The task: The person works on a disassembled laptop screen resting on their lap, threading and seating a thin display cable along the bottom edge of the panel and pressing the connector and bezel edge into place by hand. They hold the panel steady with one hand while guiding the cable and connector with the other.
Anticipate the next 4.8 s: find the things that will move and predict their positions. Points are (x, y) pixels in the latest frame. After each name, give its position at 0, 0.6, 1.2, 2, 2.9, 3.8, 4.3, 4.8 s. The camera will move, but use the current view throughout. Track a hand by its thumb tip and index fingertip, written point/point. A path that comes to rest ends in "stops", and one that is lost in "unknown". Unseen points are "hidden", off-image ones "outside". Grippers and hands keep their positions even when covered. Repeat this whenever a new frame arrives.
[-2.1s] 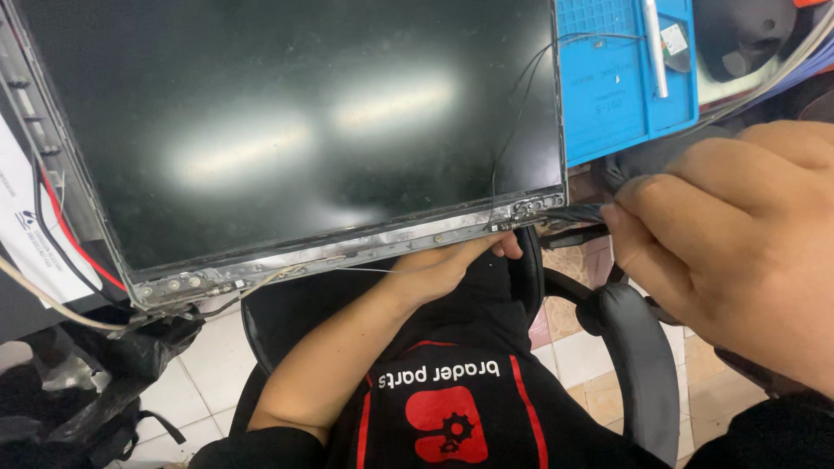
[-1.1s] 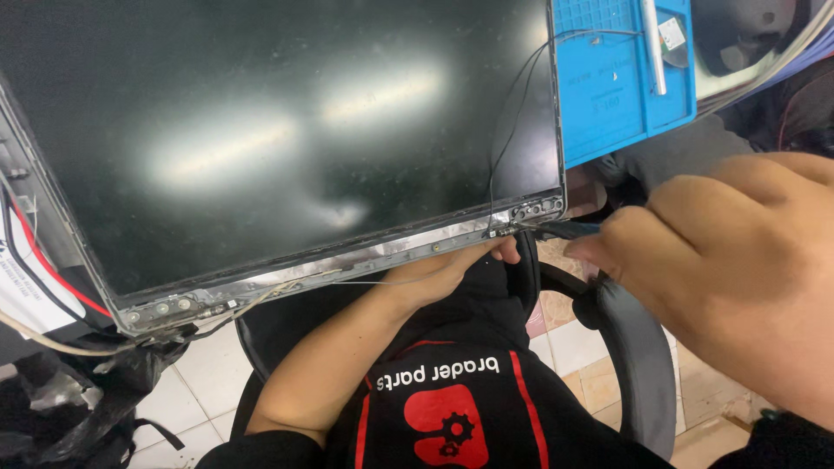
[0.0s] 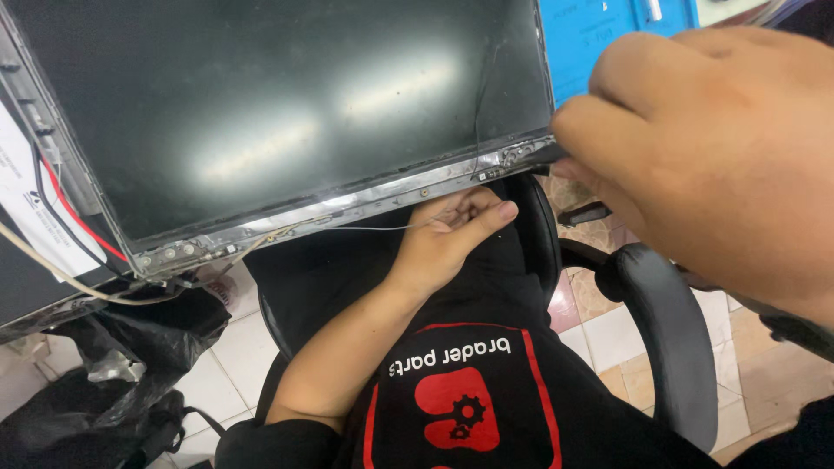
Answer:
dark-handled cutting pliers: (547, 154) (553, 149) (552, 149) (558, 147) (559, 146) (565, 143) (568, 132) (557, 144)
left hand: (506, 214)/(503, 211) (520, 235)/(500, 199) (562, 287)/(545, 239) (509, 220)/(541, 112) (469, 175)/(514, 98) (415, 105)/(537, 35) unknown
right hand: (577, 174)/(612, 141) (568, 164)/(625, 130) (576, 172)/(607, 127) (578, 171)/(612, 132) (580, 171)/(612, 124) (585, 168)/(600, 127) (587, 148)/(592, 123) (587, 168)/(596, 126)

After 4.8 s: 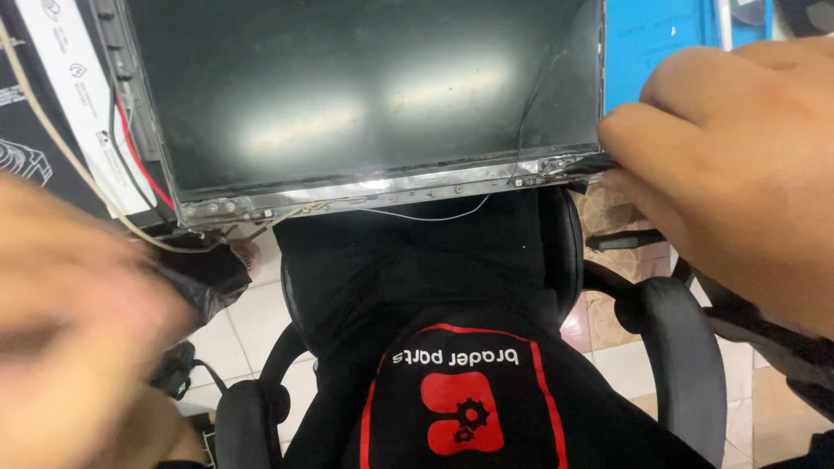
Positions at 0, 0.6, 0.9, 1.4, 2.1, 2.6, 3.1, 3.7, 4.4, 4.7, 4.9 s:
dark-handled cutting pliers: (593, 163) (603, 160) (601, 165) (593, 170) (584, 167) stops
laptop screen assembly: (371, 63) (366, 79) (366, 85) (361, 83) (356, 72) (353, 67) (354, 68) (355, 69) (354, 75) stops
left hand: (302, 374)/(282, 304) (540, 243)/(535, 219) (539, 238)/(530, 194) (540, 241)/(535, 189) (543, 247)/(534, 211) (552, 255)/(539, 201) (552, 249)/(539, 200) (546, 237)/(533, 185) (517, 201)/(535, 190) (519, 190)/(546, 180) (521, 190)/(548, 180)
right hand: (619, 191)/(635, 151) (626, 181)/(642, 138) (618, 193)/(647, 149) (616, 200)/(637, 165) (614, 209)/(655, 163) (627, 191)/(642, 154) (615, 194)/(622, 147) (626, 190)/(630, 160) (608, 200)/(640, 161) (604, 197)/(630, 158) (623, 199)/(606, 152)

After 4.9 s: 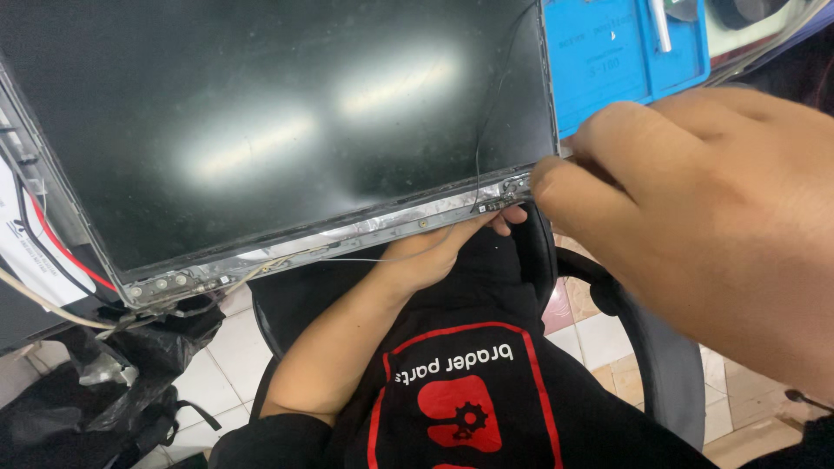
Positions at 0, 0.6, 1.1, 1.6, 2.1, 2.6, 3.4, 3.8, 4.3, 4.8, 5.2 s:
dark-handled cutting pliers: (545, 196) (550, 197) (537, 198) (553, 215) (560, 213) (560, 214) (565, 208) (630, 203) (601, 191) (581, 189) (586, 192)
laptop screen assembly: (300, 102) (300, 101) (298, 97) (304, 110) stops
left hand: (491, 206)/(515, 192) (492, 207)/(518, 201) (494, 208)/(518, 206) (497, 219)/(526, 213) (499, 220)/(529, 218) (499, 230)/(515, 211) (501, 224)/(521, 209) (528, 226)/(533, 205) (513, 215)/(519, 199) stops
right hand: (593, 227)/(571, 181) (587, 232)/(598, 190) (589, 239)/(591, 207) (586, 262)/(609, 222) (584, 261)/(601, 216) (581, 257)/(605, 219) (603, 256)/(611, 211) (658, 240)/(660, 186) (630, 222)/(637, 176) (609, 234)/(609, 184) (606, 234)/(631, 197)

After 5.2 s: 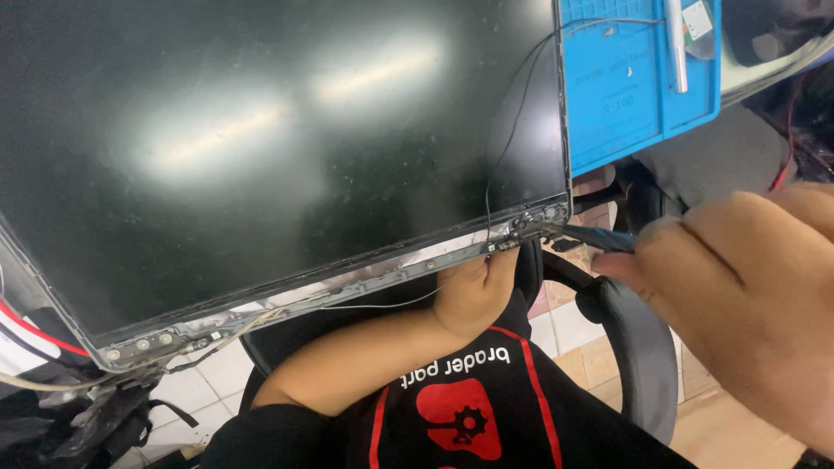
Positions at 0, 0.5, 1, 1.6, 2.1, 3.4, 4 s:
dark-handled cutting pliers: (599, 238) (598, 241) (588, 236) (592, 238) (600, 232) (584, 234) (581, 240)
laptop screen assembly: (292, 128) (291, 126) (287, 124) (291, 125) (290, 122) (282, 110) (284, 114)
right hand: (619, 281)/(648, 249) (613, 283)/(645, 247) (638, 286)/(641, 243) (632, 282)/(622, 219) (633, 272)/(662, 259) (622, 256)/(624, 224) (624, 293)/(629, 254)

